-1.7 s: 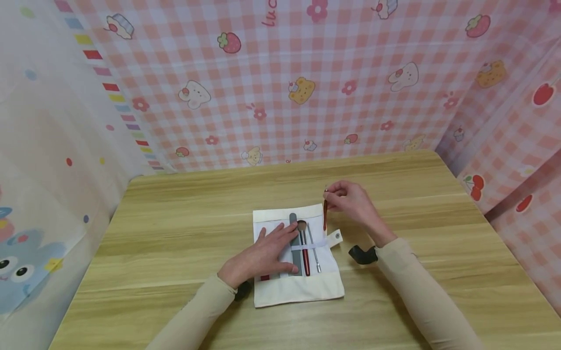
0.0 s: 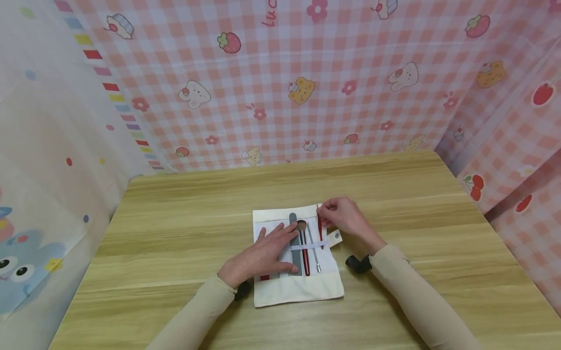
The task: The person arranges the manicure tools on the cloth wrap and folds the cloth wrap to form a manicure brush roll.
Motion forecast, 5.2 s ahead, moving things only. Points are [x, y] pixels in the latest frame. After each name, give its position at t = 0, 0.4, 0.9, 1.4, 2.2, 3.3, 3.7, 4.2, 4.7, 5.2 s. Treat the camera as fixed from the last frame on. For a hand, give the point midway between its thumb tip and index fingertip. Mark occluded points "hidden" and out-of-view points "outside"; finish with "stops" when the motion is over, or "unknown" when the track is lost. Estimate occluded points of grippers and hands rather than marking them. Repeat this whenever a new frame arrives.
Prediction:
slim red cuticle tool: [320, 228] [321, 236] [322, 242] [323, 247] [322, 246] [322, 246] [322, 246] [321, 244] [317, 231] [308, 225]
right hand: [315, 210] [316, 216] [317, 221] [318, 226] [333, 222] [339, 261] [334, 269] [335, 266] [338, 245] [334, 230]

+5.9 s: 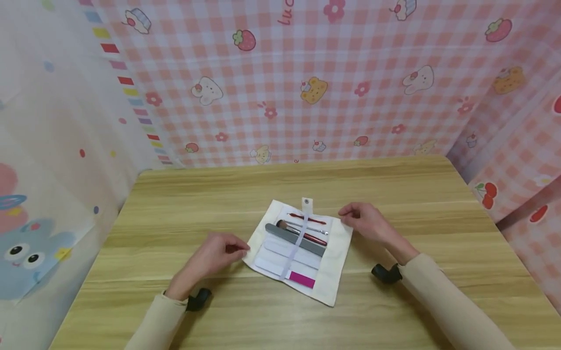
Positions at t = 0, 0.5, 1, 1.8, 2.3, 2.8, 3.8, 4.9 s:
slim red cuticle tool: [308, 219] [302, 217] [298, 214] stops
left hand: [247, 249] [250, 261] [251, 268] [252, 274] [252, 275] [252, 275] [266, 262] [265, 263]
right hand: [337, 215] [332, 207] [326, 200] [324, 198] [323, 199] [324, 199] [334, 224] [332, 260]

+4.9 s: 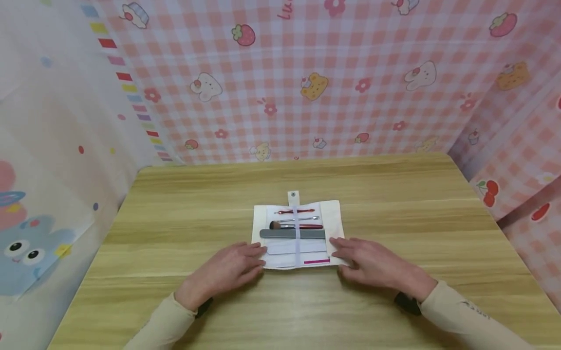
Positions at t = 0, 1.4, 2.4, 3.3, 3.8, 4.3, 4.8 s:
white cloth tool wrap: [298, 236] [297, 226] [297, 224] stops
left hand: [264, 260] [261, 220] [264, 218] [282, 234] [283, 232] [279, 228] [277, 218]
right hand: [332, 258] [330, 218] [327, 213] [328, 210] [320, 227] [323, 226] [322, 215]

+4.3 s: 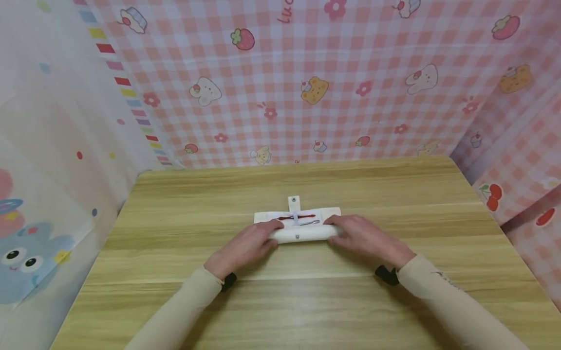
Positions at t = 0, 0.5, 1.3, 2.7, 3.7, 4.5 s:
left hand: [280, 232] [277, 223] [277, 210] [282, 223] stops
right hand: [324, 231] [323, 219] [321, 212] [295, 206] [295, 213] [295, 215]

